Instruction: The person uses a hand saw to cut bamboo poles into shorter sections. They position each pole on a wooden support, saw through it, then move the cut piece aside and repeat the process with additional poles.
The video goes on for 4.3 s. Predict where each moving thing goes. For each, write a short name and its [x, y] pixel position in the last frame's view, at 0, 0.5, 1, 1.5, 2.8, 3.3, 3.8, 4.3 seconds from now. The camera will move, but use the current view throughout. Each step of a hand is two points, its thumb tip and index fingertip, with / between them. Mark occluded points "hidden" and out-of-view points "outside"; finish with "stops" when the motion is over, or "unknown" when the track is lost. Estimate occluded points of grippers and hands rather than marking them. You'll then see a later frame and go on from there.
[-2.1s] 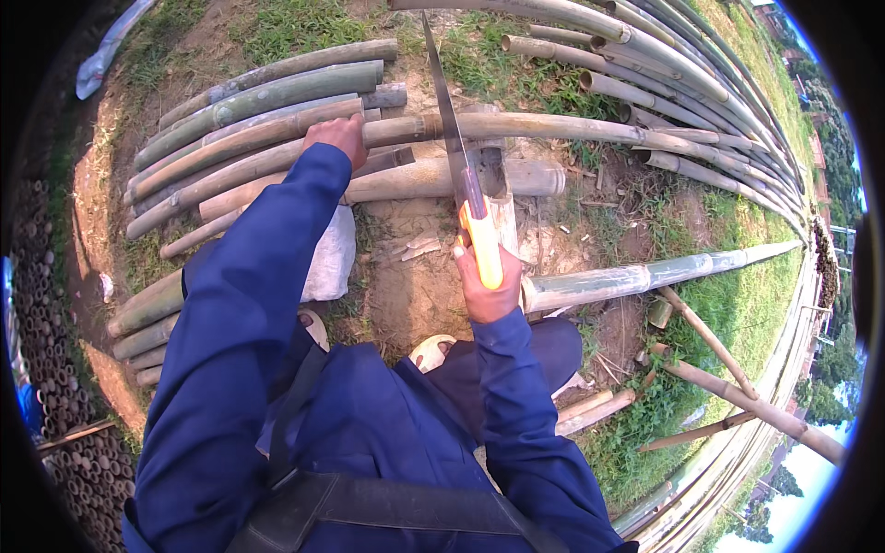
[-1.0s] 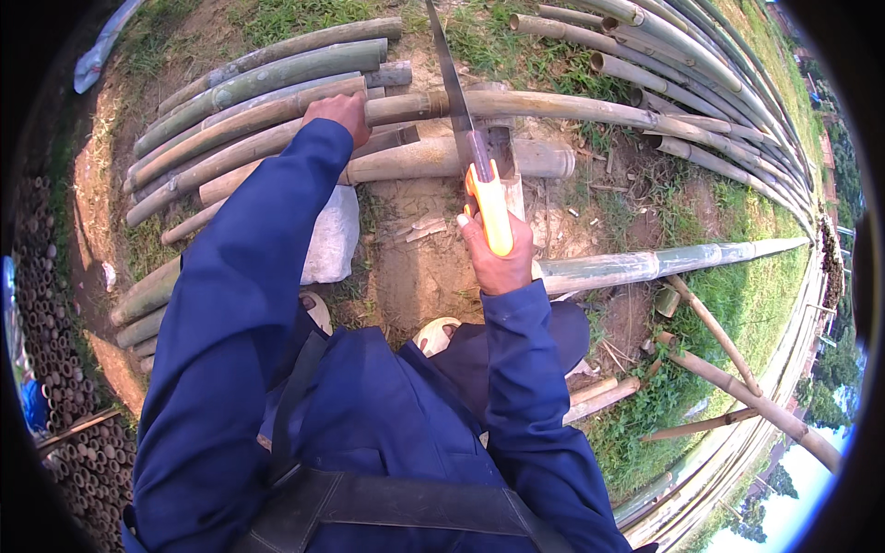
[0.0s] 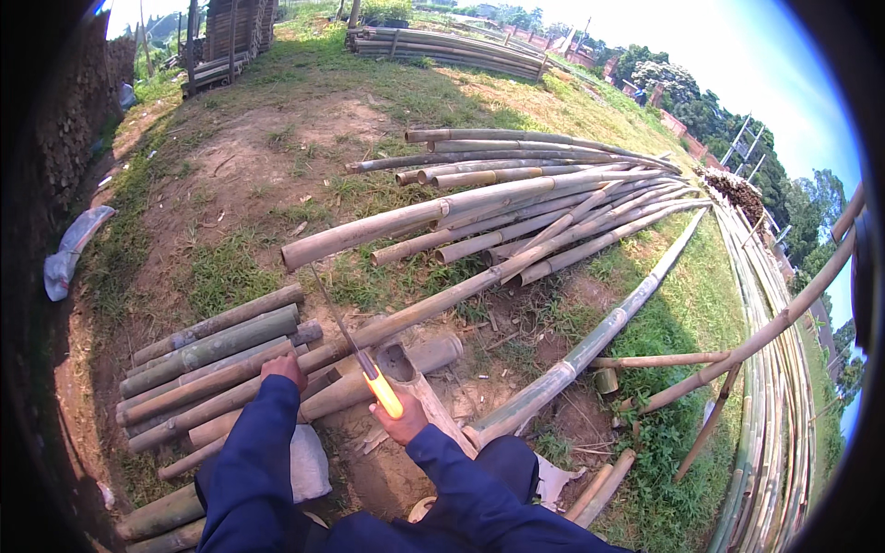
hand saw with orange handle: [362, 357] [356, 357] [369, 365] [369, 357] [391, 426] [381, 405] [376, 376] [363, 356]
right hand: [376, 406]/[386, 409] [378, 415]/[385, 409] [389, 424]/[397, 427] [383, 413]/[390, 415] [415, 487]/[413, 472] [403, 465]/[406, 461] [389, 432]/[397, 430] [381, 405]/[390, 407]

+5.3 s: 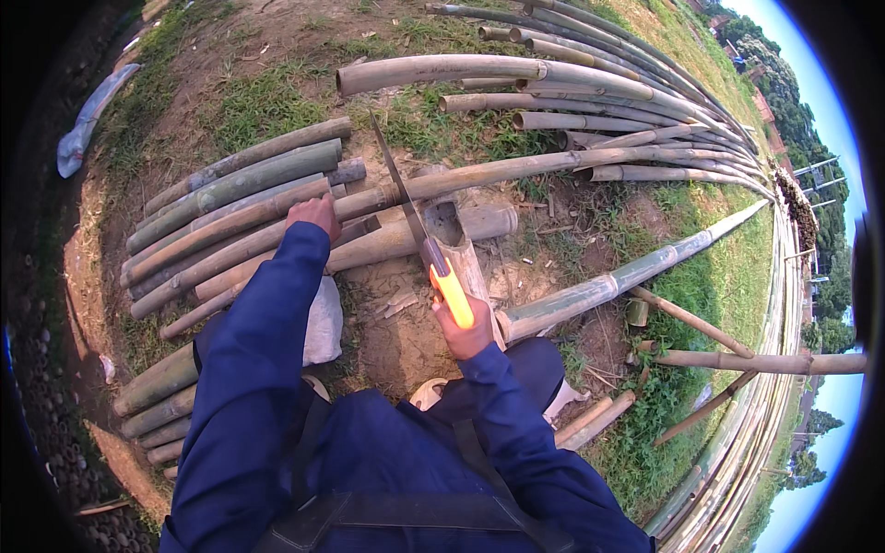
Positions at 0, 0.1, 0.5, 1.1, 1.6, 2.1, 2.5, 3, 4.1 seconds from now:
hand saw with orange handle: [422, 238] [413, 212] [425, 260] [422, 228] [425, 259] [435, 292] [437, 296] [427, 268] [415, 241]
left hand: [329, 216]/[324, 209] [327, 216]/[322, 207] [322, 221]/[316, 212] [329, 216]/[323, 206] [328, 224]/[320, 209] [322, 221]/[316, 212] [331, 225]/[316, 210] [330, 192]/[317, 212] [331, 195]/[320, 213]
right hand: [435, 305]/[441, 307] [419, 274]/[427, 279] [438, 330]/[443, 330] [430, 289]/[435, 293] [437, 323]/[442, 326] [450, 367]/[450, 354] [455, 378]/[455, 366] [436, 336]/[440, 334] [423, 302]/[430, 306]

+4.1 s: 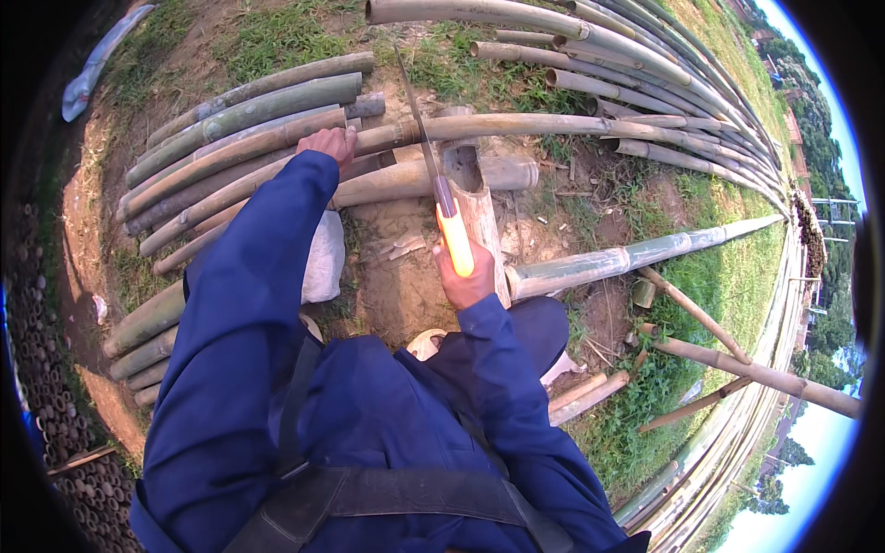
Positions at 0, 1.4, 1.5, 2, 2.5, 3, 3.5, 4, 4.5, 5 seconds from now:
hand saw with orange handle: [437, 182] [442, 250] [444, 238] [436, 213] [422, 211] [496, 241] [628, 334] [636, 352] [661, 318] [650, 255]
long bamboo pole: [546, 123] [581, 132] [581, 132] [581, 132] [581, 132] [581, 132] [609, 132] [629, 137] [544, 120] [487, 119]
short tan bamboo section: hidden [226, 184] [198, 187] [119, 286] [140, 294] [118, 318] stops
left hand: [352, 128]/[337, 146] [322, 138]/[315, 157] [304, 133]/[299, 150] [177, 242]/[177, 253] [205, 260]/[202, 254] [271, 138]/[261, 137] [492, 153]/[484, 112] [500, 147]/[491, 123] [299, 169]/[302, 136] [205, 209]/[208, 178]
right hand: [438, 248]/[444, 253] [456, 336]/[458, 327] [461, 327]/[462, 316] [466, 302]/[468, 307] [453, 302]/[454, 308] [493, 348]/[498, 328] [576, 402]/[578, 397] [582, 406]/[581, 404] [606, 389]/[603, 390] [601, 358]/[596, 364]

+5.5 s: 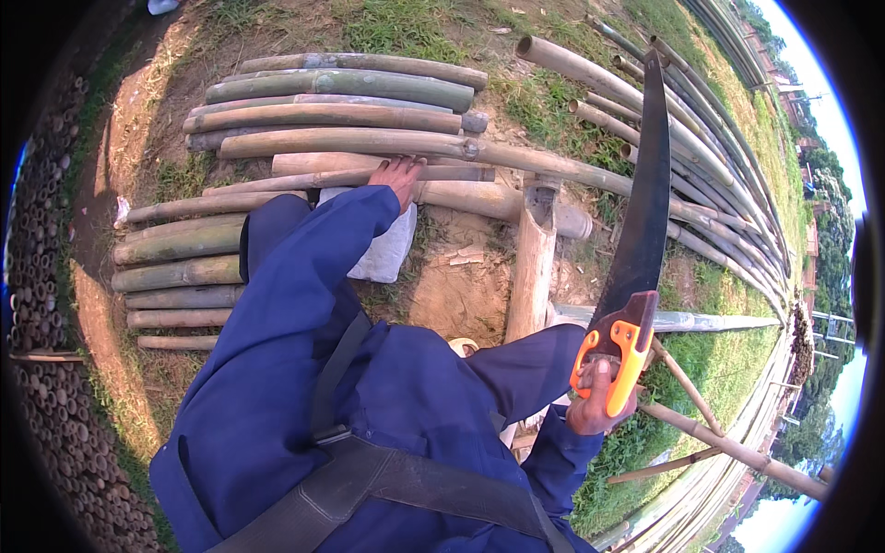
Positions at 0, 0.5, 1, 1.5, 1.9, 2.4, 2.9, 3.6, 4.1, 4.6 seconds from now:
hand saw with orange handle: [636, 256] [636, 255] [649, 267] [661, 297] [636, 295] [625, 305] [628, 300] [555, 255] [552, 202] [549, 181]
long bamboo pole: [539, 162] [539, 162] [539, 162] [539, 162] [539, 162] [539, 162] [539, 162] [609, 180] stops
thin split bamboo measuring stick: [346, 177] [343, 178] [365, 169] [379, 134] [359, 117] [353, 126] [368, 141] [314, 137] stops
left hand: [411, 184]/[420, 163] [396, 198]/[412, 179] [450, 212]/[483, 201] [493, 196]/[530, 176] [508, 163]/[508, 132] [493, 165]/[492, 134] [489, 169]/[488, 153] [442, 163]/[439, 135] [449, 162]/[440, 139] [451, 165]/[441, 141]
right hand: [604, 363]/[599, 368] [599, 363]/[593, 368] [607, 365]/[602, 372] [614, 381]/[610, 385] [604, 380]/[601, 386] [595, 385]/[594, 392] [593, 397]/[595, 401] [544, 338]/[551, 321] [535, 265]/[537, 267] [534, 240]/[536, 241]

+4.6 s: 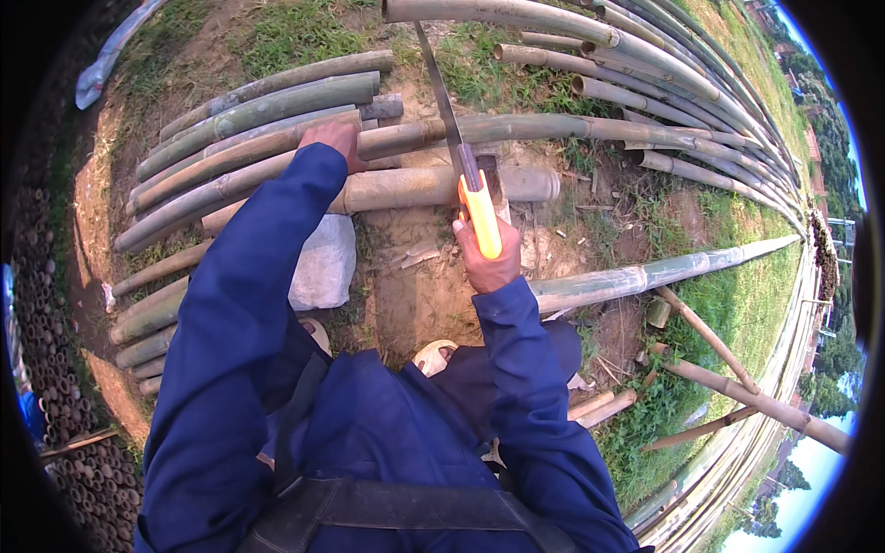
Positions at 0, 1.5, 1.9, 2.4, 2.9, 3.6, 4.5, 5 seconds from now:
hand saw with orange handle: [460, 152] [462, 150] [464, 172] [466, 177] [457, 159] [468, 219] [461, 168] [452, 137]
right hand: [460, 229]/[465, 228] [460, 224]/[466, 231] [459, 247]/[467, 254] [461, 254]/[468, 260] [452, 233]/[467, 224] [473, 311]/[479, 301] [460, 252]/[465, 255] [454, 207]/[461, 210]

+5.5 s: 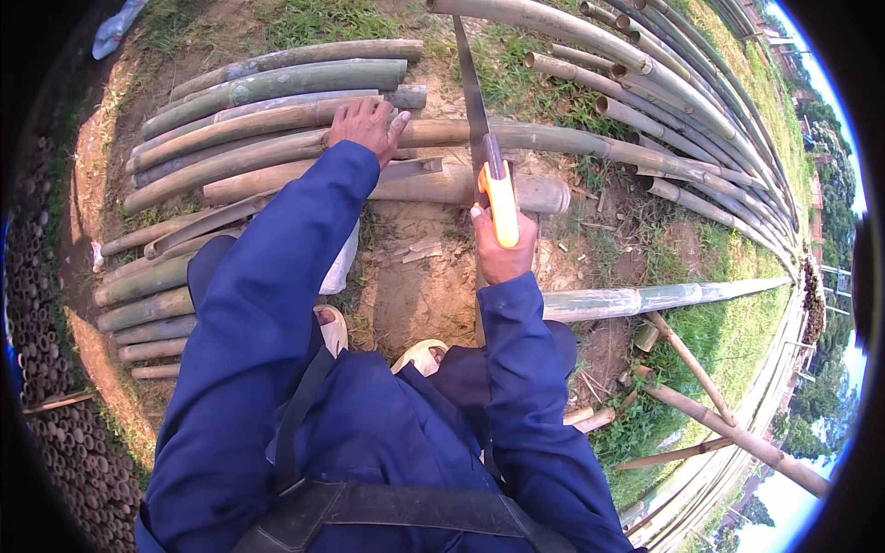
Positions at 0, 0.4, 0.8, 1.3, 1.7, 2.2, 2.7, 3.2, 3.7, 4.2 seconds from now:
hand saw with orange handle: [483, 138] [486, 214] [490, 164] [487, 152] [487, 209] [490, 219] [486, 257] [480, 261] [489, 276] [485, 271]
left hand: [405, 119]/[386, 110] [408, 120]/[381, 130] [414, 117]/[383, 132] [412, 113]/[385, 124] [409, 118]/[383, 132] [405, 115]/[380, 129] [402, 117]/[378, 133] [403, 117]/[380, 134] [404, 120]/[378, 136] [403, 118]/[378, 128]
right hand: [473, 213]/[478, 212] [481, 309]/[485, 299] [478, 247]/[481, 250] [474, 228]/[479, 231] [476, 298]/[479, 293] [488, 307]/[491, 295] [481, 349]/[489, 326] [466, 345]/[471, 330] [482, 371]/[493, 345] [480, 370]/[488, 351]

